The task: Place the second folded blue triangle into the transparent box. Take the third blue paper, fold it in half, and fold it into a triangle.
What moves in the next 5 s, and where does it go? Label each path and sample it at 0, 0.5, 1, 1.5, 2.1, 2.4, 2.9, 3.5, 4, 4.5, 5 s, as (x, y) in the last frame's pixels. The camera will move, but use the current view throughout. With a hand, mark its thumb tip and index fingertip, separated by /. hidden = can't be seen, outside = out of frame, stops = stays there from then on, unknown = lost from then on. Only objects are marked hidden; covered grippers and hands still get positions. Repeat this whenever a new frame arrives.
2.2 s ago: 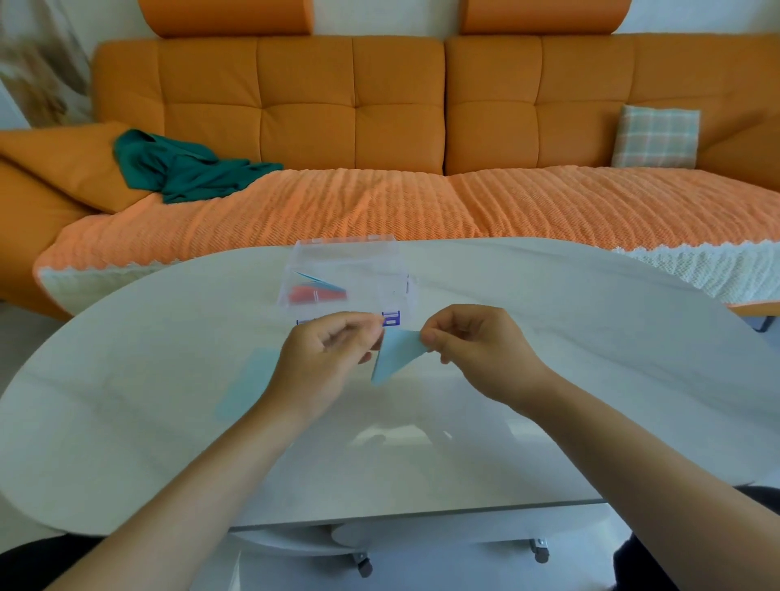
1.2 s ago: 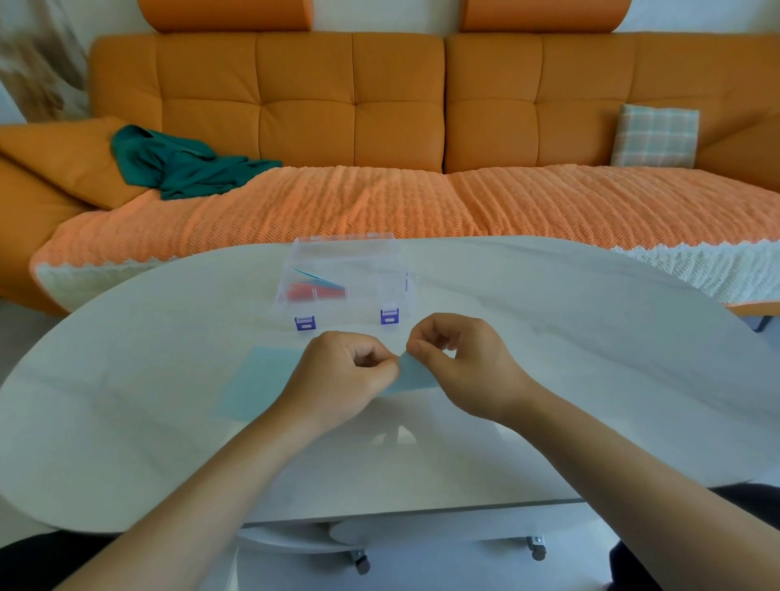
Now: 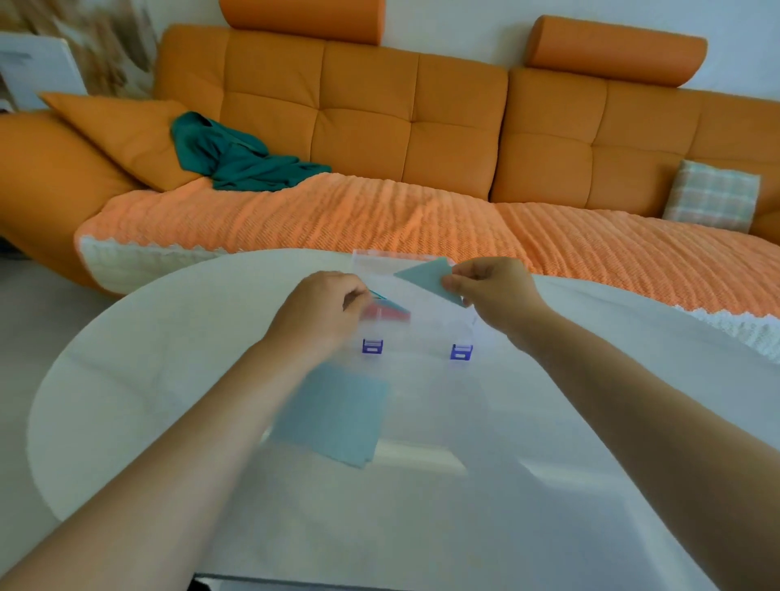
light blue folded paper triangle: (429, 278) (385, 297) (365, 302) (386, 296) stops
light blue square paper: (334, 412) (334, 412) (334, 412) (334, 412) (332, 401) (336, 389) (337, 401) (409, 379) (468, 393) (490, 408) (487, 415)
left hand: (363, 298)/(365, 306) (362, 306)/(353, 284) (364, 304)/(355, 285) (337, 310)/(340, 290) (350, 428)/(337, 353) (346, 406)/(348, 352) (331, 363)/(321, 313) (381, 351)/(389, 345) (430, 364)/(440, 362) (468, 370)/(479, 393) (460, 386)/(464, 391)
right hand: (446, 278)/(447, 277) (394, 290)/(397, 289) (389, 292)/(369, 303) (411, 282)/(376, 283) (343, 410)/(348, 358) (348, 395)/(357, 343) (378, 381)/(383, 373) (437, 369)/(433, 371) (484, 426)/(480, 409) (497, 396)/(505, 406) (491, 393)/(494, 401)

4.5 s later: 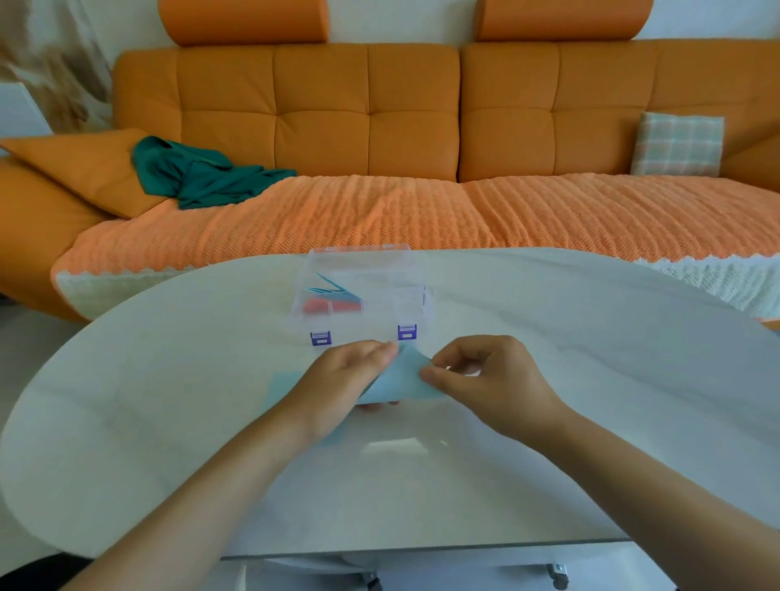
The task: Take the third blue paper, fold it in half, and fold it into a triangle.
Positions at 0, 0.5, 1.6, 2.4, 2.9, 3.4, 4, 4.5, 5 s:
light blue square paper: (400, 379) (405, 386) (409, 385) (423, 404) (423, 408) (446, 413) (434, 406) (429, 399) (419, 408)
left hand: (394, 348)/(408, 368) (394, 364)/(399, 369) (400, 362)/(406, 336) (414, 392)/(417, 386) (427, 415)/(434, 396) (441, 454)/(431, 421) (447, 469)/(446, 414) (445, 470)/(451, 416) (387, 447)/(376, 450)
right hand: (423, 368)/(432, 376) (420, 367)/(423, 373) (423, 359)/(401, 360) (425, 377)/(430, 392) (426, 375)/(420, 372) (433, 378)/(430, 387) (431, 377)/(429, 386) (461, 445)/(445, 440) (461, 442)/(453, 446)

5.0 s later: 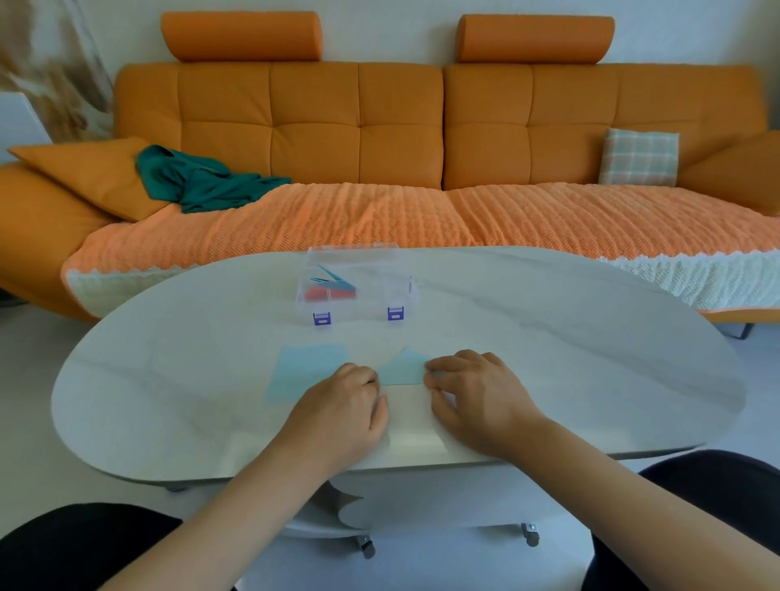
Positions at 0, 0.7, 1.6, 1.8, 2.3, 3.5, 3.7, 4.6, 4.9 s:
light blue square paper: (406, 369) (409, 365) (421, 363) (419, 363) (410, 352) (385, 373) (387, 380) (401, 376) (392, 371)
left hand: (380, 394)/(371, 404) (392, 377)/(394, 359) (408, 378)/(414, 362) (408, 371)/(410, 345) (393, 337)/(398, 347) (383, 348)/(380, 359) (389, 348)/(393, 358) (363, 332)/(370, 343) (391, 346)/(392, 352)
right hand: (439, 393)/(434, 399) (437, 388)/(434, 393) (455, 368)/(449, 363) (431, 372)/(435, 352) (426, 335)/(422, 344) (408, 341)/(404, 344) (402, 346)/(401, 354) (420, 339)/(416, 342) (413, 328)/(405, 302)

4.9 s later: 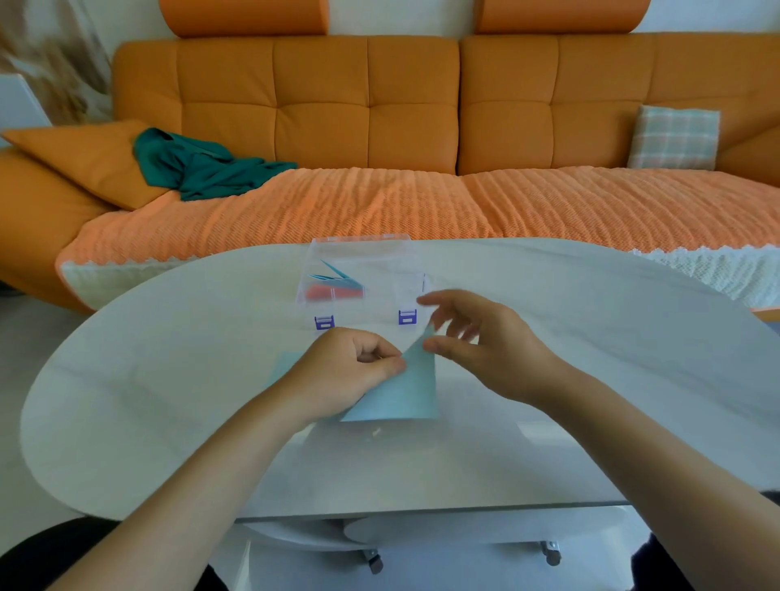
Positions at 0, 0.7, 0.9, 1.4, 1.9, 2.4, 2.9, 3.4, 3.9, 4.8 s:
light blue square paper: (403, 391) (405, 345) (411, 357) (418, 364) (429, 385) (425, 397) (438, 395) (439, 388) (442, 389) (437, 395)
left hand: (402, 360)/(404, 368) (415, 360)/(420, 340) (413, 366)/(432, 357) (416, 355)/(425, 357) (403, 367)/(409, 359) (403, 382)/(407, 384) (394, 396)/(424, 402) (414, 413)/(444, 401) (440, 425)/(452, 397) (434, 442)/(442, 422)
right hand: (428, 341)/(419, 309) (423, 353)/(426, 353) (423, 352)/(430, 359) (423, 354)/(425, 360) (431, 370)/(432, 376) (425, 379)/(431, 383) (421, 383)/(428, 377) (439, 392)/(433, 365) (472, 356)/(452, 362) (455, 373)/(447, 364)

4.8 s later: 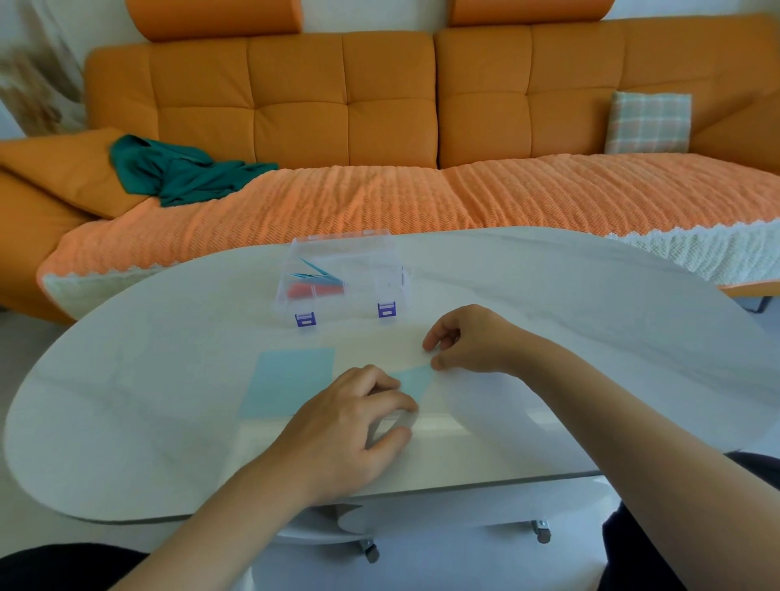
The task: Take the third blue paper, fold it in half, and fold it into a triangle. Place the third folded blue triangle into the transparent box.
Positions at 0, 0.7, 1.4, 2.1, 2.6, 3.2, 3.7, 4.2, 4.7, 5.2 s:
light blue square paper: (414, 383) (407, 367) (395, 387) (379, 390) (386, 339) (403, 360) (403, 338) (372, 258) (337, 261) (331, 277)
left hand: (410, 426)/(419, 408) (390, 356)/(392, 370) (384, 361)/(383, 377) (379, 356)/(386, 367) (365, 323)/(377, 325) (378, 355)/(376, 371) (380, 322)/(384, 329) (307, 286)/(304, 304) (301, 276)/(305, 284) (313, 279)/(310, 273)
right hand: (433, 361)/(425, 352) (412, 363)/(413, 362) (406, 355)/(404, 362) (395, 346)/(394, 356) (413, 316)/(408, 333) (400, 325)/(399, 342) (397, 303)/(393, 317) (378, 248)/(378, 254) (340, 249)/(338, 245) (333, 270)/(335, 267)

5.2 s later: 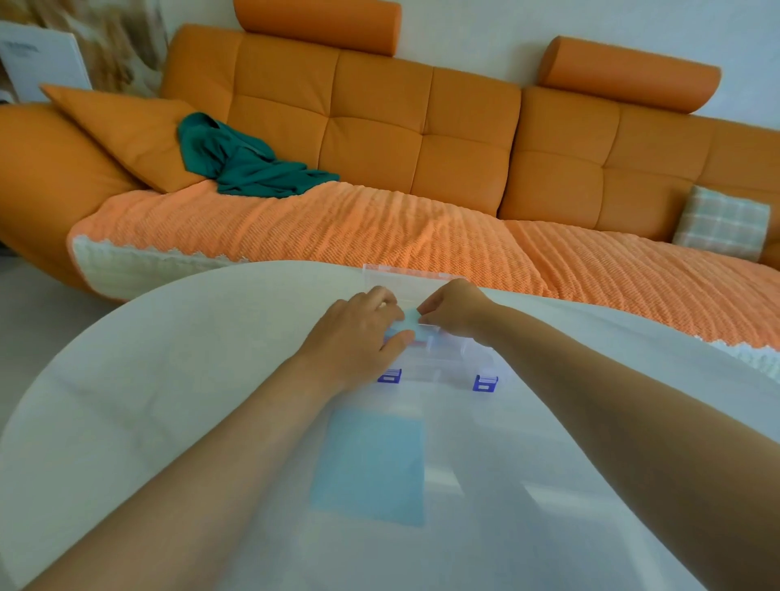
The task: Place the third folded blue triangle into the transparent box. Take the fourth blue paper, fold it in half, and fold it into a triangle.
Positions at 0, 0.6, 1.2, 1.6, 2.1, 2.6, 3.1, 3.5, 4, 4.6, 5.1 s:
light blue square paper: (408, 322) (389, 324) (396, 320) stops
light blue square paper: (370, 465) (370, 465) (370, 465) (376, 481) (429, 456) (488, 460) (546, 465) (553, 462) (560, 466) (557, 463) (568, 480)
left hand: (410, 329)/(400, 318) (398, 327)/(393, 302) (363, 379)/(361, 362) (371, 522)/(353, 398) (415, 434)/(400, 367) (456, 419)/(444, 371) (512, 402)/(513, 433) (501, 436)/(516, 431) (504, 432)/(519, 409) (504, 427)/(511, 391) (513, 434)/(522, 403)
right hand: (421, 318)/(420, 313) (418, 326)/(386, 311) (413, 362)/(390, 359) (382, 524)/(388, 420) (417, 505)/(416, 375) (510, 497)/(500, 440) (531, 439)/(536, 450) (534, 438)/(537, 415) (535, 434)/(540, 441) (543, 429)/(513, 422) (541, 426)/(527, 432)

